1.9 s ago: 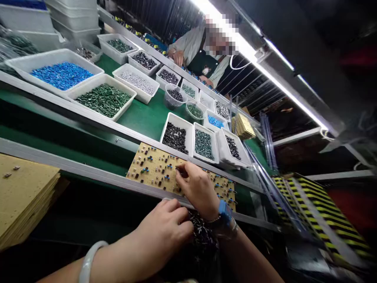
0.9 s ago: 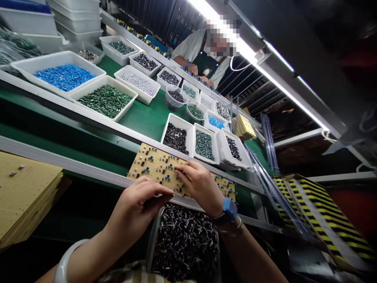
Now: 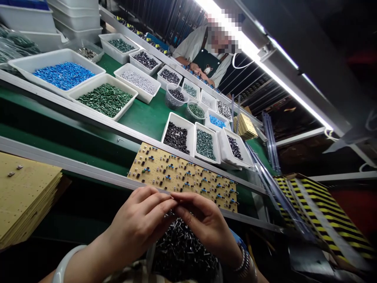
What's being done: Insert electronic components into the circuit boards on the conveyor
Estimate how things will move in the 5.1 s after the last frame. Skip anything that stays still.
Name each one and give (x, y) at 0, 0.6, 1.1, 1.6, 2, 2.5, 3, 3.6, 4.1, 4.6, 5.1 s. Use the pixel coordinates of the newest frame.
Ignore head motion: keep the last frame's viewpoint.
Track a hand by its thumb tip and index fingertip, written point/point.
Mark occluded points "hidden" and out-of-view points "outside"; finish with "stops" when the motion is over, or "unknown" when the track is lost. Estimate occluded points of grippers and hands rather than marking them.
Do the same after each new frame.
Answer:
left hand: (171, 215)/(178, 203) (184, 235)/(186, 214) (188, 237)/(185, 239) (176, 219)/(185, 222) (178, 218)/(181, 221) (173, 209)/(173, 214) (181, 212)/(181, 217) (167, 212)/(178, 206) (185, 240)/(181, 231) (188, 233)/(181, 237) (186, 228)/(186, 233)
right hand: (177, 209)/(171, 196) (177, 184)/(175, 184) (177, 182)/(175, 183) (177, 183)/(174, 182) (179, 185)/(172, 174) (175, 219)/(167, 194) (180, 239)/(174, 197) (176, 212)/(173, 197) (163, 154)/(160, 154) (161, 151)/(161, 151) (161, 150)/(160, 152)

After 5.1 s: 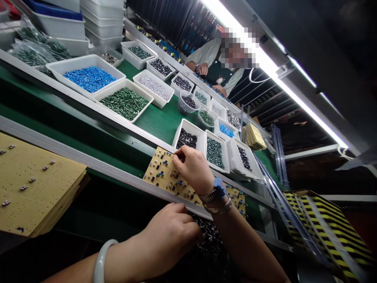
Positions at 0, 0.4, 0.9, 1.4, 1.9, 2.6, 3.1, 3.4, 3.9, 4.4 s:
left hand: (199, 237)/(198, 242) (194, 224)/(196, 230) (169, 191)/(170, 192) (170, 200)/(175, 200) (167, 194)/(171, 191) (190, 248)/(188, 247) (190, 238)/(199, 240) (194, 235)/(206, 232) (174, 210)/(179, 206) (163, 202)/(166, 196)
right hand: (175, 156)/(175, 158) (175, 155)/(174, 159) (176, 176)/(177, 161) (178, 200)/(173, 188) (174, 196)/(172, 179) (173, 168)/(172, 168) (171, 166)/(171, 169) (172, 166)/(171, 166) (177, 206)/(171, 198) (169, 201)/(167, 194)

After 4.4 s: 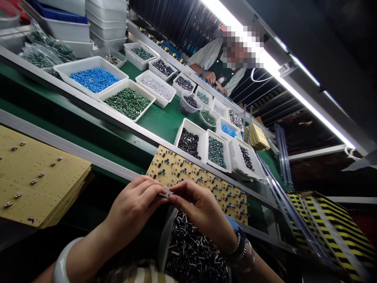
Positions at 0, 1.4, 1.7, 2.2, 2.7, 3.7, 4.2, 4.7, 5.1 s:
white tray of black capacitors with silver leads: (194, 250) (194, 250) (204, 258) (229, 256) (196, 107) (169, 119) stops
left hand: (164, 198)/(167, 193) (160, 203)/(169, 192) (175, 235)/(173, 209) (195, 226)/(182, 199) (179, 100)/(169, 98) (197, 108)/(178, 106) (195, 152)/(195, 147) (195, 156)/(196, 149) (202, 140)/(197, 140)
right hand: (170, 197)/(168, 191) (180, 175)/(178, 171) (237, 247)/(229, 242) unknown

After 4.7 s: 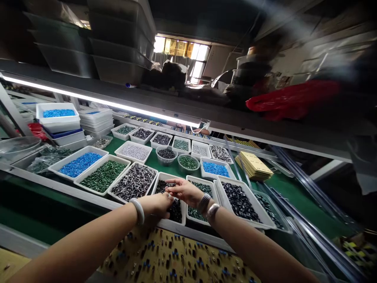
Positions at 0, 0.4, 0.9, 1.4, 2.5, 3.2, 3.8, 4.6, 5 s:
handful of small black components: (171, 187) (174, 189) (175, 187) (175, 194) (161, 221) (158, 222) hidden hidden hidden
handful of small black components: hidden hidden (161, 192) (139, 202) hidden hidden hidden (121, 229) (114, 233)
left hand: (173, 213)/(175, 204) (176, 192)/(174, 192) (168, 182)/(169, 185) (142, 195)/(148, 191) (126, 211)/(126, 213) (129, 212)/(127, 219) (132, 211)/(128, 217) (126, 223)/(130, 218) (120, 223)/(120, 228)
right hand: (167, 190)/(166, 182) (167, 180)/(168, 183) (169, 178)/(170, 183) (168, 188)/(168, 188) (155, 216)/(155, 219) (156, 220)/(154, 223) (155, 221)/(154, 220) (149, 223)/(147, 223) (150, 221)/(148, 223)

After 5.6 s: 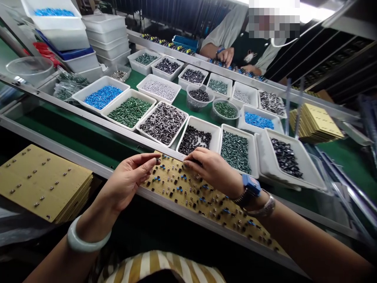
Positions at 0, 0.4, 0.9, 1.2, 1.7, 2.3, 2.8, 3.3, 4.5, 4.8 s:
handful of small black components: hidden hidden (195, 159) (200, 160) (204, 159) (190, 173) hidden hidden (191, 178) (196, 178)
handful of small black components: (157, 160) (153, 159) hidden hidden hidden (149, 164) (142, 166) (147, 166) hidden hidden
left hand: (160, 161)/(158, 155) (157, 159)/(155, 156) (154, 161)/(157, 162) (154, 162)/(158, 163) (154, 162)/(157, 164) (155, 158)/(157, 154) (147, 161)/(150, 155) (151, 166)/(152, 162) (149, 175)/(153, 175) (149, 174)/(152, 175)
right hand: (185, 161)/(184, 163) (184, 162)/(186, 167) (193, 152)/(182, 151) (196, 153)/(197, 159) (200, 151)/(196, 148) (186, 167)/(187, 170) (185, 171)/(181, 175) (182, 173)/(184, 176) (188, 174)/(182, 169) (194, 167)/(194, 179)

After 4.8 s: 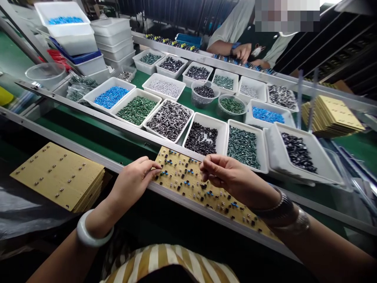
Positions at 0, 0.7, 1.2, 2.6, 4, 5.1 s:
left hand: (158, 168)/(160, 169) (158, 172)/(160, 171) (159, 170)/(165, 167) (187, 176)/(189, 173) (210, 167)/(203, 169) (219, 189)/(214, 186)
right hand: (202, 159)/(202, 172) (192, 173)/(186, 170) (184, 180)/(184, 183) (225, 165)/(212, 160) (243, 179)/(240, 182) (238, 178)/(237, 182)

